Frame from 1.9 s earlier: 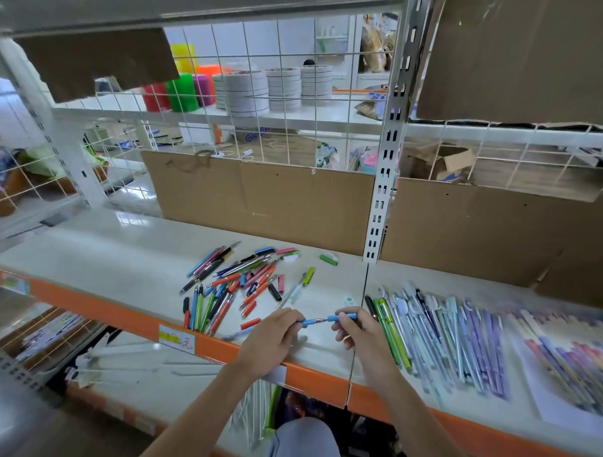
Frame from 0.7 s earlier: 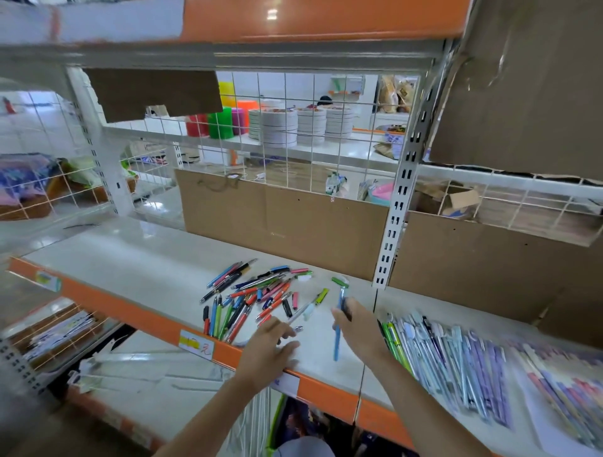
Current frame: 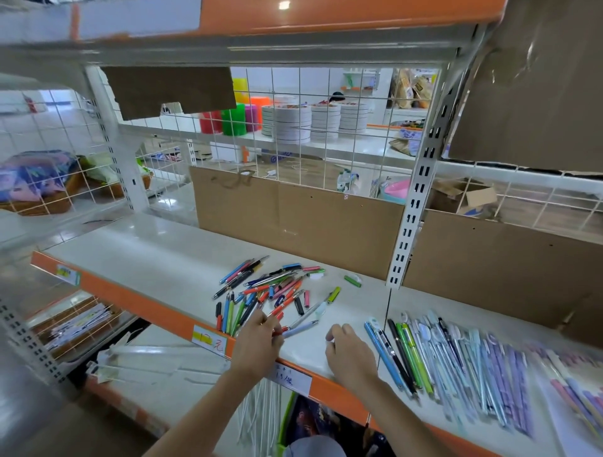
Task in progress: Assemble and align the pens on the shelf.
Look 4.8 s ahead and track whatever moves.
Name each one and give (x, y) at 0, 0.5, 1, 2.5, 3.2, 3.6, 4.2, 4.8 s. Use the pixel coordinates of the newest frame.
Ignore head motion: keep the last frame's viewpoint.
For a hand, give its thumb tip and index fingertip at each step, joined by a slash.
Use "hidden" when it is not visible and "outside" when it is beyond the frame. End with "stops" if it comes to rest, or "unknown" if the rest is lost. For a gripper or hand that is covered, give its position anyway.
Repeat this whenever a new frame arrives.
blue pen: (231, 316) (231, 316) (231, 316) hidden hidden (253, 288) (336, 347) (337, 337)
blue pen cap: hidden hidden hidden (333, 330) (329, 337) (344, 333) (363, 329) (371, 333)
pale lavender pen: (300, 329) (293, 318) stops
left hand: (281, 328)/(279, 325) (292, 319)/(289, 318) (285, 319)/(283, 322) (249, 295)/(245, 308) (238, 288)/(235, 287) (233, 297)/(237, 297) (336, 346)/(328, 339) (327, 337)/(325, 339)
right hand: (331, 335)/(328, 333) (331, 336)/(329, 332) (304, 293)/(299, 295) (330, 333)/(328, 334) (329, 339)/(329, 340) (336, 339)/(341, 342) (354, 334)/(354, 334) (366, 328)/(365, 328)

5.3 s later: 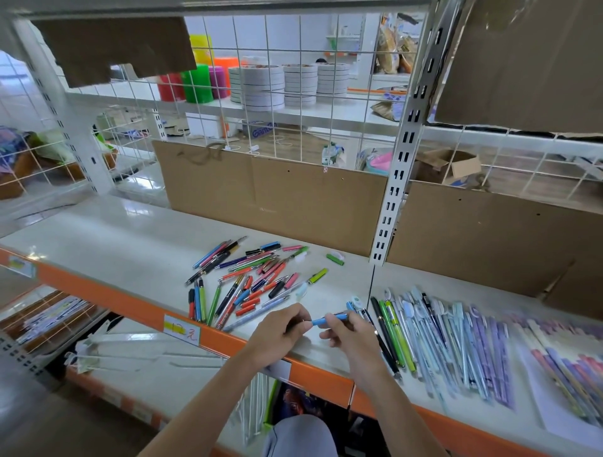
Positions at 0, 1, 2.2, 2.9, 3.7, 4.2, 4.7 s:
blue pen: (320, 321) (350, 333) hidden (398, 345) stops
blue pen cap: (337, 318) (341, 306) hidden hidden hidden hidden hidden
pink pen: hidden hidden hidden hidden (328, 294) (337, 313) (340, 319)
pink pen cap: (291, 281) (291, 281) (292, 278) (338, 325) (372, 318) (389, 318) (385, 311)
left hand: (311, 320)/(309, 327) (306, 313)/(304, 316) (263, 292)/(262, 294) (262, 273)/(255, 272) (311, 297)/(314, 306) (320, 314)/(329, 321) (324, 315)/(333, 323)
right hand: (327, 315)/(324, 320) (343, 313)/(347, 305) (290, 271)/(299, 274) (333, 317)/(335, 321) (371, 315)/(374, 316) (382, 320)/(375, 314) (377, 309)/(371, 308)

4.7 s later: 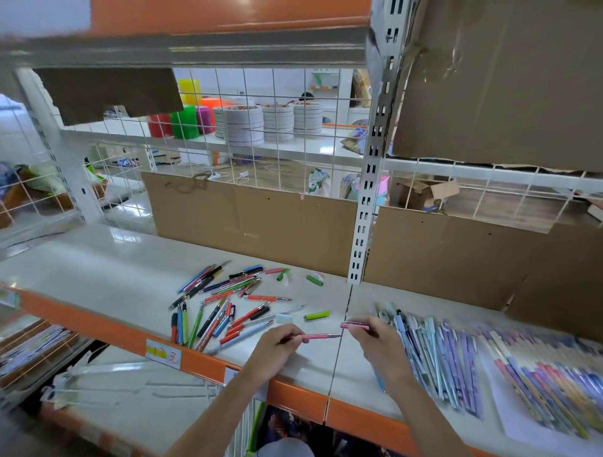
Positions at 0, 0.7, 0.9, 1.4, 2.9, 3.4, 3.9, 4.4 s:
pink pen: (316, 336) (312, 331) (315, 332) (323, 313) (340, 341) stops
pink pen cap: (354, 326) (356, 322) (352, 325) (341, 299) hidden hidden hidden hidden
red pen: hidden hidden hidden hidden hidden hidden (233, 309) (287, 323)
red pen cap: hidden hidden hidden hidden hidden hidden (316, 344) (335, 312)
left hand: (301, 334)/(309, 341) (295, 333)/(303, 340) (298, 334)/(306, 341) (311, 314)/(316, 337) (222, 309)/(224, 313) (237, 314)/(239, 315) (232, 310)/(235, 314) (272, 324)/(276, 324)
right hand: (349, 325)/(343, 324) (353, 324)/(346, 322) (348, 329)/(341, 327) (332, 297)/(325, 306) (254, 308)/(253, 311) (243, 324)/(250, 323) (315, 339)/(313, 339) (334, 311)/(331, 309)

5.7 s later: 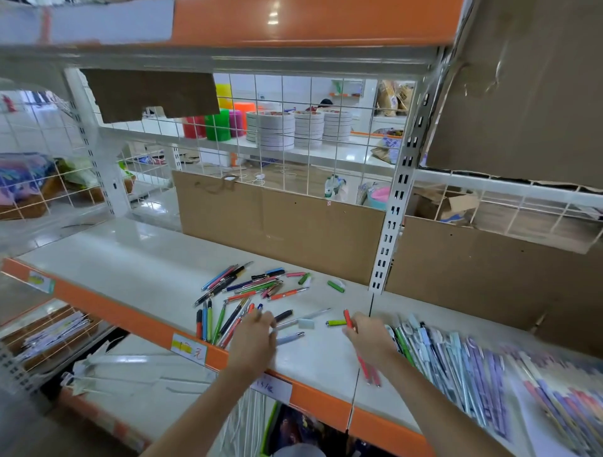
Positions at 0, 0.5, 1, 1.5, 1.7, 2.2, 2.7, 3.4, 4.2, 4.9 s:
red pen: (358, 347) (371, 350) stops
red pen: (287, 294) (287, 294) (296, 289) (316, 316) (316, 334) (321, 348) (320, 348) (319, 343) (371, 367) (371, 367)
red pen cap: hidden (299, 327) (331, 342) (342, 339) (348, 346) (347, 345) (338, 348) hidden hidden hidden
lime green pen: (210, 321) (210, 321) (210, 321) (210, 321) (210, 321) (210, 321) (210, 321) (210, 321) (261, 320) (309, 319)
lime green pen cap: (335, 323) (335, 323) (335, 323) (335, 323) (335, 323) (335, 323) (335, 323) (334, 323) (333, 323) (341, 351)
left hand: (277, 322)/(275, 317) (296, 325)/(293, 326) (288, 288)/(286, 284) (301, 321)/(302, 326) (312, 335)/(308, 342) (314, 345)/(316, 348) (311, 345)/(315, 349) (315, 345)/(311, 345) (207, 318)/(208, 311) (300, 321)/(293, 328)
right hand: (346, 323)/(352, 331) (296, 328)/(296, 324) (340, 340)/(333, 341) (343, 340)/(337, 338) (347, 349)/(342, 347) (347, 350)/(341, 345) (329, 344)/(324, 349) (326, 324)/(325, 335) (350, 317)/(342, 311) (334, 347)/(336, 360)

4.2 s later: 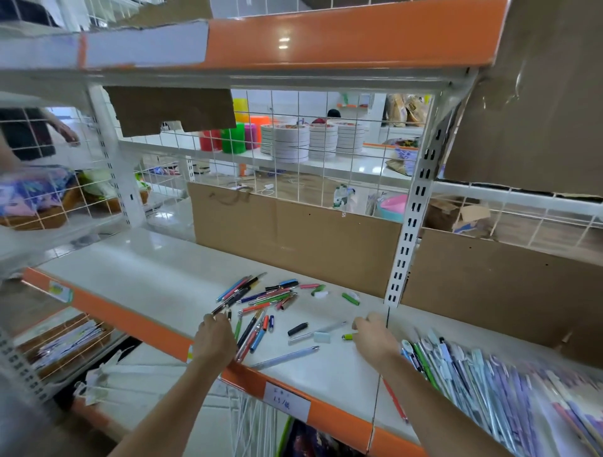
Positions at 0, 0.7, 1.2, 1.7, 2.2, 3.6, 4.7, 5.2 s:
lime green pen: (273, 333) (326, 333) (340, 367) (338, 362) (330, 346) (375, 355) stops
lime green pen cap: (349, 336) (359, 367) (381, 361) (354, 358) (340, 332) hidden hidden hidden
red pen: (249, 343) (249, 343) (249, 343) (249, 343) (249, 343) hidden (343, 357) (344, 364)
red pen cap: (265, 322) (265, 322) (265, 322) (265, 322) (265, 322) hidden (372, 356) (362, 361)
left hand: (222, 330)/(222, 322) (316, 335)/(309, 341) (333, 364)/(332, 371) (326, 362)/(331, 372) (324, 353)/(324, 355) (255, 332)/(249, 328) (338, 357)/(337, 368) (336, 360)/(336, 367)
right hand: (366, 331)/(358, 324) (351, 362)/(353, 376) (377, 357)/(373, 363) (348, 355)/(347, 361) (328, 330)/(327, 339) (274, 315)/(272, 315) (372, 354)/(366, 351) (362, 359)/(357, 358)

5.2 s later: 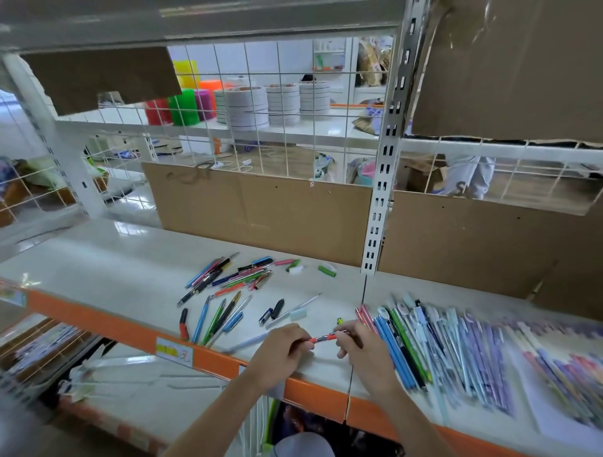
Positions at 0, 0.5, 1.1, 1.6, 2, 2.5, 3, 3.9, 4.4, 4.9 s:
red pen: (317, 340) (299, 320) (322, 320) (341, 319) stops
red pen cap: (336, 335) (313, 304) hidden hidden hidden hidden hidden hidden hidden hidden
red pen: (231, 289) (231, 289) (231, 289) (231, 289) (250, 296) (277, 304) (308, 315) (310, 329) (310, 336) (297, 319)
red pen cap: (184, 332) (184, 332) hidden hidden hidden (322, 319) (326, 327) (339, 329) (328, 332) (313, 311)
left hand: (311, 336)/(312, 342) (301, 325)/(297, 328) (205, 315)/(202, 314) (237, 316)/(231, 310) (233, 285)/(234, 283) (229, 289)/(223, 288) (303, 316)/(300, 323) (306, 327)/(305, 328) (311, 333)/(315, 334) (291, 319)/(296, 324)
right hand: (337, 332)/(332, 332) (298, 313)/(298, 327) (341, 316)/(338, 304) (251, 309)/(249, 318) (303, 306)/(297, 314) (317, 324)/(311, 321) (322, 329)/(328, 331) (342, 326)/(332, 325) (333, 329)/(324, 327) (312, 305)/(307, 316)

